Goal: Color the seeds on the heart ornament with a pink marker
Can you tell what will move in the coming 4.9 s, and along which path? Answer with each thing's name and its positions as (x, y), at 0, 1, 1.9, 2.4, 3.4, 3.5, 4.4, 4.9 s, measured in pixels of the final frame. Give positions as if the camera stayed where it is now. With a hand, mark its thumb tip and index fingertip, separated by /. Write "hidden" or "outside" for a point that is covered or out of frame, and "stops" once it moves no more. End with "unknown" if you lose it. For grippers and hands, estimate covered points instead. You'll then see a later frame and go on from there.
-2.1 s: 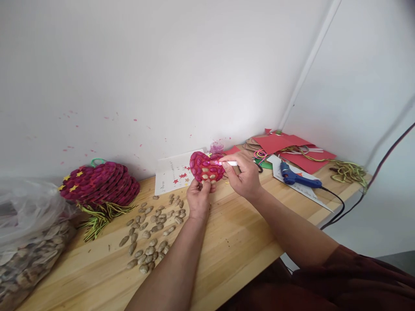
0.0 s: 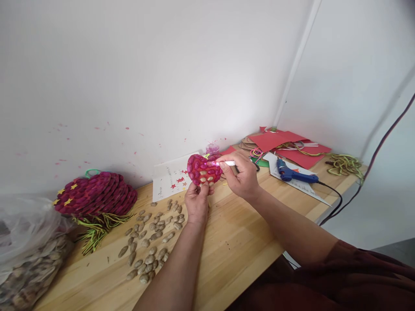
white and pink marker: (222, 163) (221, 164) (221, 163) (218, 165) (214, 173) stops
right hand: (221, 162)/(218, 163) (221, 162)/(218, 163) (220, 163)/(218, 164) (218, 164)/(215, 165) (212, 173)/(210, 175) stops

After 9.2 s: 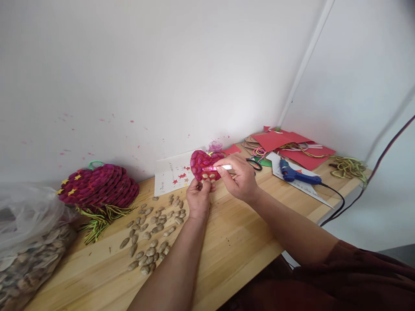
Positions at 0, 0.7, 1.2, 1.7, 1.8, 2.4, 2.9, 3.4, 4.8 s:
white and pink marker: (219, 168) (222, 164) (222, 165) (221, 166) (219, 167) (222, 164) (227, 134) (219, 140) (216, 169)
right hand: (218, 167)/(216, 169) (221, 162)/(219, 164) (221, 163)/(219, 165) (220, 164)/(217, 165) (220, 164)/(217, 166) (221, 162)/(218, 164) (223, 134)/(222, 137) (214, 141)/(216, 143) (214, 168)/(212, 168)

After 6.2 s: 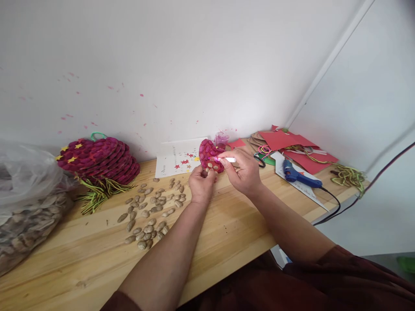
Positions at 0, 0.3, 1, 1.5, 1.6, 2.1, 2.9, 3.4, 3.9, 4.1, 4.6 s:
white and pink marker: (224, 160) (223, 161) (225, 161) (224, 161) (225, 160) (227, 157) (227, 158) (228, 157) (231, 155) stops
right hand: (222, 159)/(219, 160) (221, 161)/(218, 162) (223, 160)/(220, 162) (223, 160)/(221, 161) (224, 159)/(222, 161) (227, 156)/(224, 157) (227, 157)/(224, 157) (228, 156)/(225, 157) (231, 153)/(227, 154) stops

